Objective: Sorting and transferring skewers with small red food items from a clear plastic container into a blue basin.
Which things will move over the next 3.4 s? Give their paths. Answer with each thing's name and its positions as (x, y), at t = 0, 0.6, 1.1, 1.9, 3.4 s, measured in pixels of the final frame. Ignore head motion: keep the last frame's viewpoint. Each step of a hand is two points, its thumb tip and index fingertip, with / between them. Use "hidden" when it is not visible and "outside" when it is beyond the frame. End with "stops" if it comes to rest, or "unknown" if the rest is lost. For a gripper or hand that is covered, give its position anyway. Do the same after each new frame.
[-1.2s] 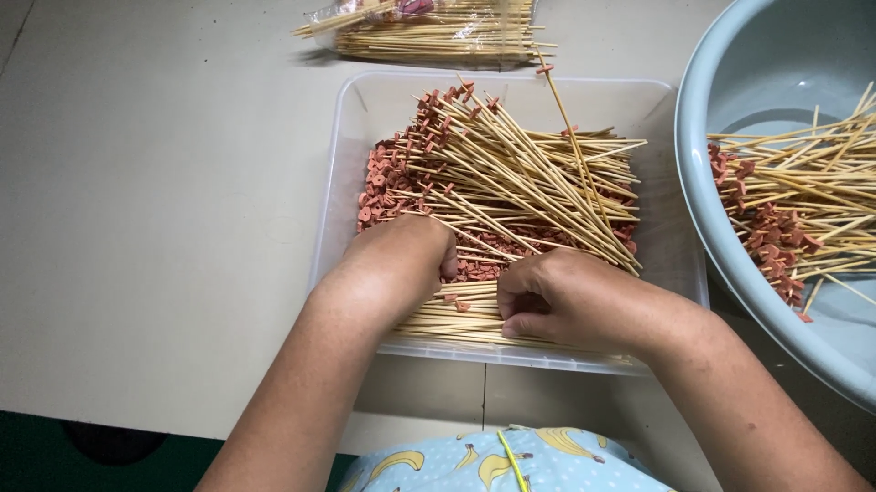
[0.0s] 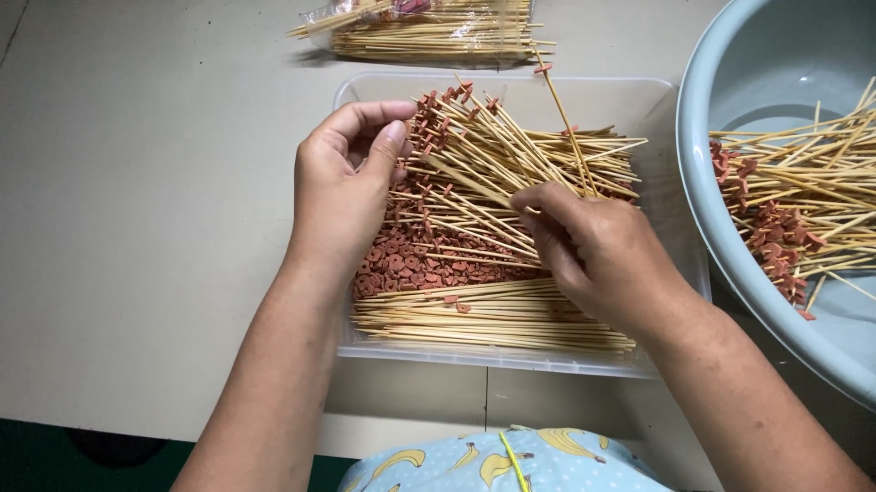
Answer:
left hand: (400, 127)/(411, 111) (418, 143)/(426, 128) (431, 154)/(431, 131) (439, 167)/(439, 147) (437, 172)/(445, 157)
right hand: (532, 226)/(514, 211) (539, 230)/(505, 190) (543, 230)/(502, 192) (543, 230)/(505, 196) (530, 219)/(555, 200)

